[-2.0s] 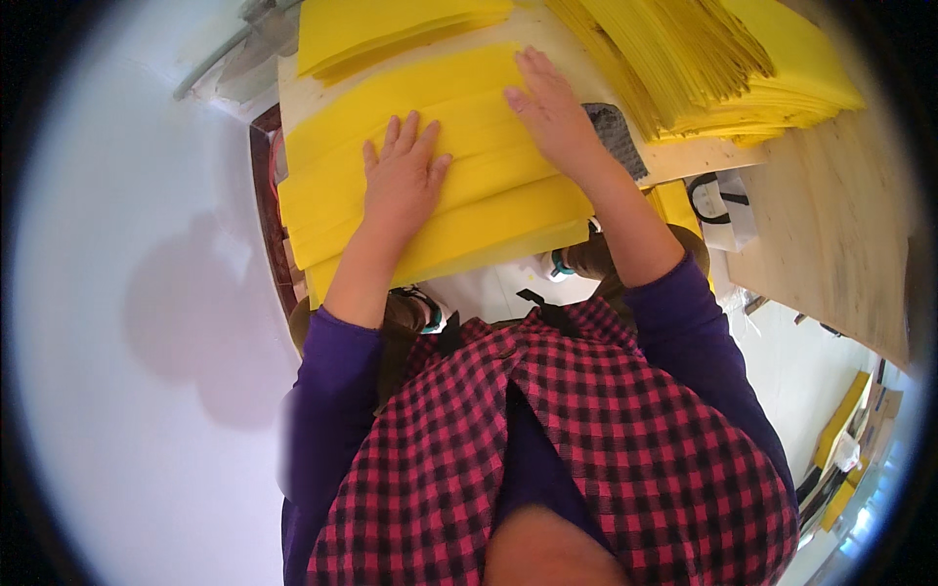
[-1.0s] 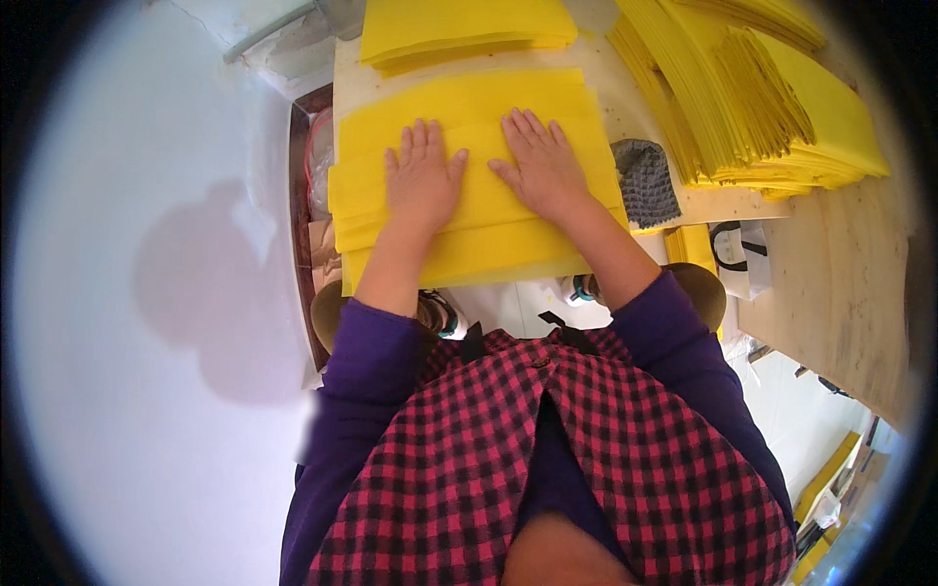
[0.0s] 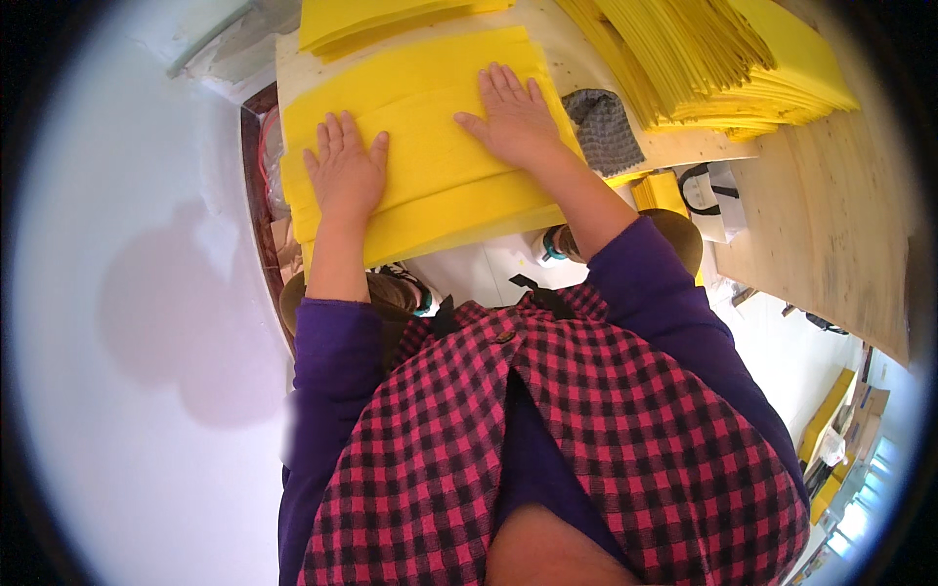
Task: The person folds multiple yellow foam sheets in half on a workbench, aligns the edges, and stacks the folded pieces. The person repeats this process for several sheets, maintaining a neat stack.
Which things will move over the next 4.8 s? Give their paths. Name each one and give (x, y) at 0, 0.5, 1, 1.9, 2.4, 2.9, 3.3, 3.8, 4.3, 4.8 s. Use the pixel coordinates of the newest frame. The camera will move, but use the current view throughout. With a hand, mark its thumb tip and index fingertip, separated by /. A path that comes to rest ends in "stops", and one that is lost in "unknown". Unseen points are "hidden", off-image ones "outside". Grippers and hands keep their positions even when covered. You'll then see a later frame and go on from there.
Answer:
bundle of yellow foam sheets: (425, 144) (429, 143) (423, 144) (426, 146) (434, 143) (423, 137) (419, 141) (420, 139) (404, 120) (401, 115)
left hand: (382, 136)/(340, 114) (413, 114)/(377, 93) unknown

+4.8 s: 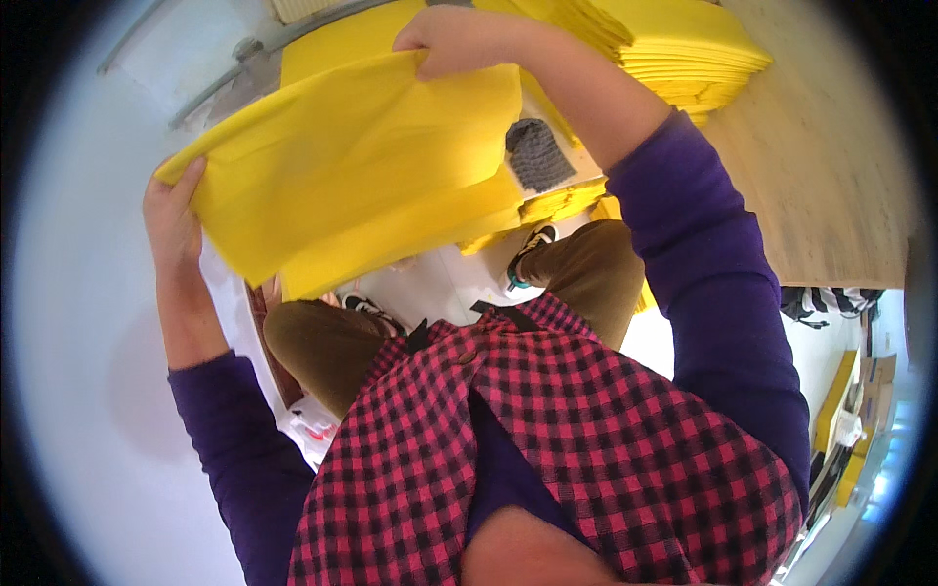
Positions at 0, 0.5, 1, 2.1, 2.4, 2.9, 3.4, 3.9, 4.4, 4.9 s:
bundle of yellow foam sheets: (352, 158) (348, 155) (390, 203) (388, 198) (389, 198) (386, 193) (387, 187) (392, 184) (394, 183) (385, 184)
left hand: (195, 162)/(195, 151) (204, 165)/(205, 154) (282, 188)/(283, 183) (279, 192)/(278, 187) (269, 191)/(268, 186) (371, 293)/(354, 235) (449, 248)/(436, 191) (422, 240)/(430, 199) (415, 226)/(424, 204) (409, 238)/(421, 196)
right hand: (414, 72)/(396, 65) (411, 57)/(402, 52) (414, 128)/(406, 123) (486, 154)/(491, 118) (495, 179)/(481, 164) (508, 161)/(480, 170) (509, 154)/(482, 166) (509, 156)/(486, 166) (517, 203)/(508, 154) (480, 200)/(468, 176)

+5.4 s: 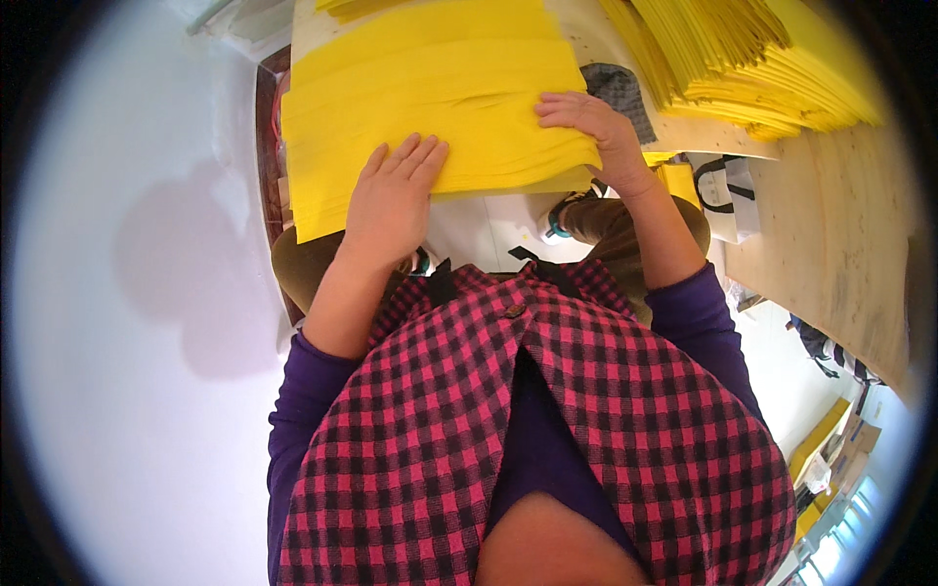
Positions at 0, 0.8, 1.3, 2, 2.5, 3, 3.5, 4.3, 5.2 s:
bundle of yellow foam sheets: (435, 111) (433, 104) (432, 107) (443, 121) (438, 119) (433, 106) (428, 100) (426, 86) (428, 91)
left hand: (414, 185)/(439, 143) (317, 197)/(334, 163) (305, 209)/(318, 182) (302, 212)/(315, 190) (303, 214)/(316, 190) (305, 215)/(319, 192) (293, 206)/(310, 181) (297, 177)/(298, 166) (304, 154)/(298, 138)
right hand: (552, 152)/(543, 120) (564, 134)/(552, 116) (572, 146)/(558, 128) (584, 118)/(562, 89) (522, 100)/(497, 75) (494, 12)/(498, 8) (453, 180)/(453, 113) (570, 123)/(564, 107) (509, 82)/(522, 35)

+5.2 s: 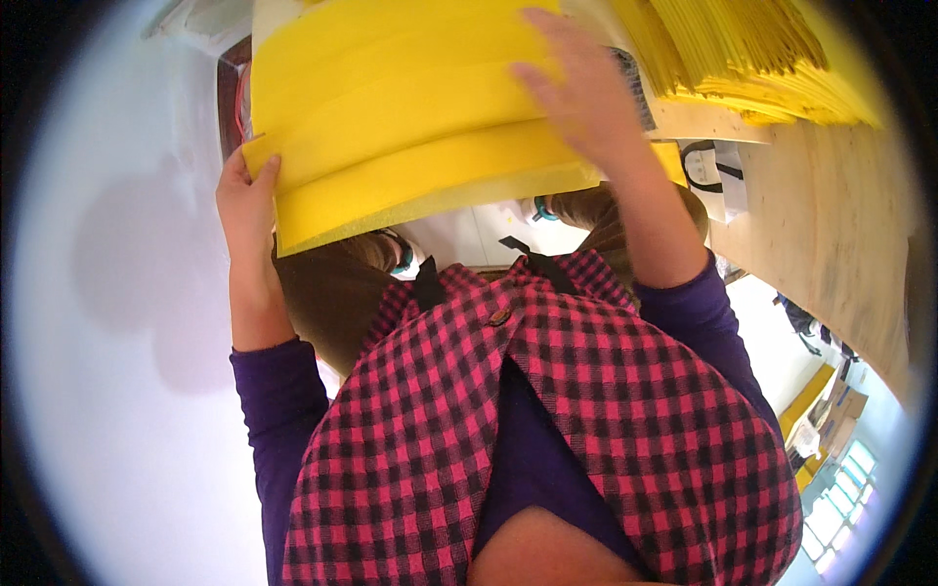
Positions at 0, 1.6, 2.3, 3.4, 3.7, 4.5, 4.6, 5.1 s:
bundle of yellow foam sheets: (407, 76) (415, 74) (424, 69) (416, 58) (426, 61) (421, 59) (420, 56) (430, 79)
left hand: (272, 156)/(265, 138) (358, 130)/(328, 94) (351, 130)/(322, 94) (250, 149)/(281, 129) (239, 119)/(266, 115) (265, 63)/(267, 53) (260, 71)/(260, 58) (242, 116)/(255, 97)
right hand: (511, 68)/(524, 16) (481, 106)/(506, 48) (589, 117)/(559, 118) (568, 76)/(558, 76) (576, 53)/(564, 65) (564, 10)/(562, 15) (571, 11)/(569, 16) (580, 59)/(574, 54)

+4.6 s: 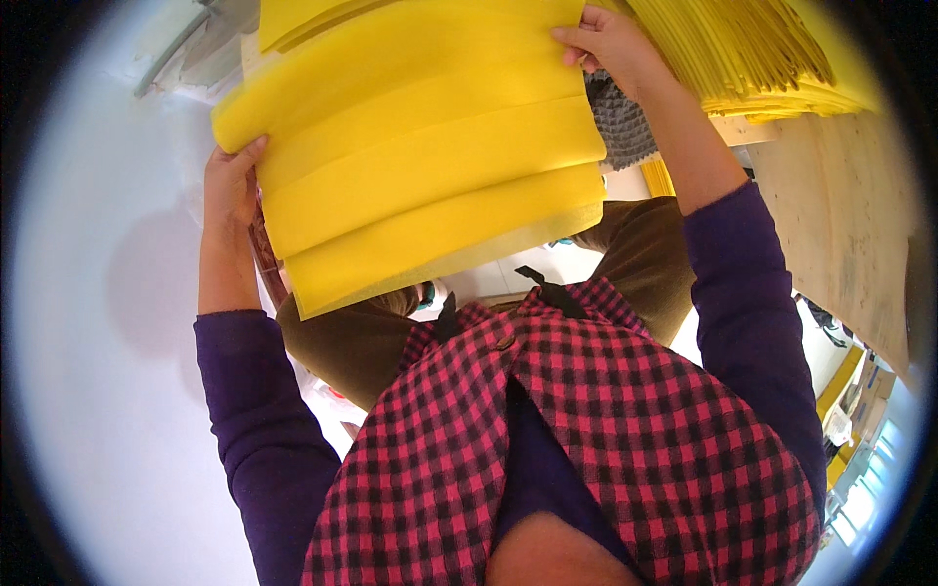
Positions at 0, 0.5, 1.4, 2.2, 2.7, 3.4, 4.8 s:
bundle of yellow foam sheets: (413, 105) (424, 126) (443, 142) (430, 132) (429, 137) (414, 134) (389, 129)
left hand: (260, 135)/(258, 120) (251, 181)/(259, 162) (360, 154)/(354, 117) (366, 158)/(357, 122) (371, 165)/(361, 130) (378, 168)/(362, 133) (239, 201)/(233, 188)
right hand: (559, 36)/(557, 41) (573, 88)/(566, 84) (596, 77)/(590, 65) (386, 177)/(395, 107) (456, 137)/(478, 76) (432, 83)/(425, 58) (524, 82)/(501, 57)

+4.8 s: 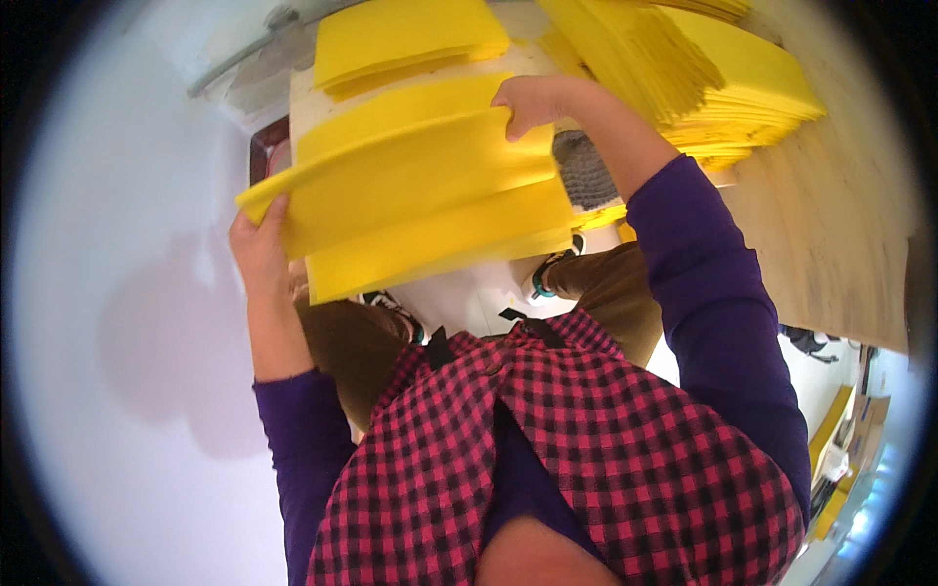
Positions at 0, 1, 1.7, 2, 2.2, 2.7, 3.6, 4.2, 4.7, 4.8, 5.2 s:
bundle of yellow foam sheets: (403, 173) outside (787, 77) (792, 80) (830, 99) (817, 94) (789, 105) stops
left hand: (279, 197)/(274, 188) outside (657, 51)/(698, 58) (665, 54)/(692, 17) (690, 29)/outside (695, 19)/outside (421, 134)/(396, 92) (337, 213)/(330, 189) unknown

